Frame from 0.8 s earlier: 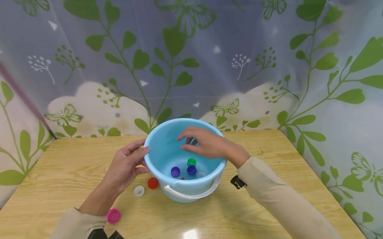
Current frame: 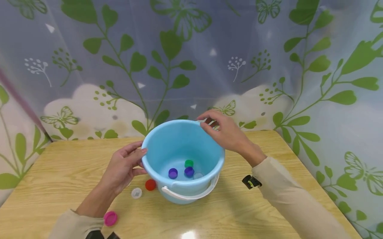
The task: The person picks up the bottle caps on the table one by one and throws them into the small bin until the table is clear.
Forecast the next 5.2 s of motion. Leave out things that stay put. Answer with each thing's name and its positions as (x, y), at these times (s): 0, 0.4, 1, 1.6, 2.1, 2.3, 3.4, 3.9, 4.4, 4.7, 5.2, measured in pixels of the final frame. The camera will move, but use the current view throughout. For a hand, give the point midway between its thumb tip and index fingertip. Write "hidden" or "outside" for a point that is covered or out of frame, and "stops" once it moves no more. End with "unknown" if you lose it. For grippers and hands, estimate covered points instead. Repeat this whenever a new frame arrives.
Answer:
small white bottle cap: hidden hidden hidden (108, 196) (108, 196) (108, 196) (107, 196) (107, 179) (130, 140) (152, 133) (174, 142)
left hand: (150, 146) (151, 145) (151, 146) (144, 148) (122, 172) (117, 179) (117, 192) (118, 176) (137, 139) (157, 132) (180, 143)
right hand: (199, 123) (215, 127) (214, 140) stops

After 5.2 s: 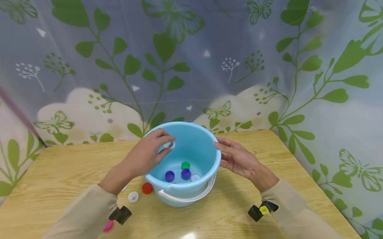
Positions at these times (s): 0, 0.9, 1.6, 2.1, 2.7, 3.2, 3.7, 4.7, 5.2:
wide white bottle cap: (123, 188) (123, 188) (123, 188) (123, 188) (120, 186) (121, 185) (117, 172) (167, 139) (167, 146)
left hand: (175, 145) (174, 149) (153, 129) (126, 163) (131, 181) (129, 185) (127, 166) (173, 140) (175, 145)

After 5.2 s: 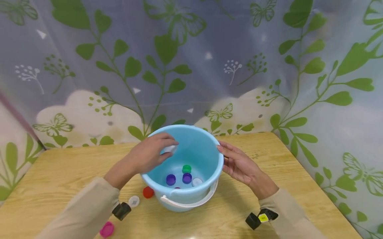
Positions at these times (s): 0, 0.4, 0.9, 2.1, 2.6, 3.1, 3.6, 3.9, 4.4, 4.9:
wide white bottle cap: (169, 149) (171, 158) (174, 175) stops
pink bottle cap: (107, 229) (107, 229) (107, 229) (107, 229) (106, 229) (107, 228) (103, 209) (99, 180) (143, 143) (170, 147)
left hand: (177, 148) (177, 146) (174, 139) (125, 211) (121, 222) (121, 222) (117, 205) (114, 177) (152, 144) (178, 147)

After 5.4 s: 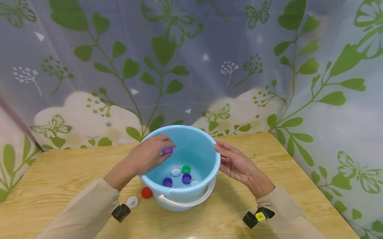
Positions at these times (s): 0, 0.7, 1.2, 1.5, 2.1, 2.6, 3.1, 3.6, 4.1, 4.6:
pink bottle cap: (167, 151) (161, 176) stops
white bottle cap with gray mark: (133, 202) (133, 202) (133, 202) (133, 202) (133, 202) (132, 202) (133, 203) (132, 203) (131, 203) (121, 176)
left hand: (175, 150) (175, 151) (172, 141) (159, 131) (132, 154) (142, 195) (140, 199) (141, 199) (141, 199) (131, 173)

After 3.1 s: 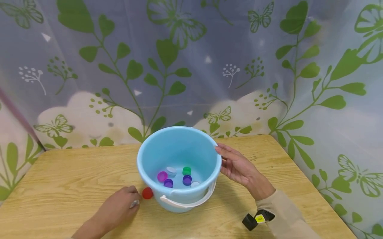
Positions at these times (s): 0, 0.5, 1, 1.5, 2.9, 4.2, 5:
white bottle cap with gray mark: (134, 203) (134, 203) (132, 203) (123, 176) (180, 156) (186, 186) (186, 186)
left hand: (141, 199) (142, 199) (142, 199) (132, 173) (187, 157) (177, 144) (147, 176)

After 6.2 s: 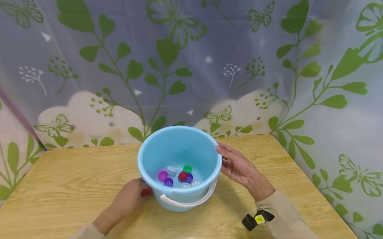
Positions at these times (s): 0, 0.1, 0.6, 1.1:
red bottle cap: (146, 192) (144, 191) (122, 154) (144, 134)
left hand: (156, 189) (154, 188) (131, 152) (152, 135)

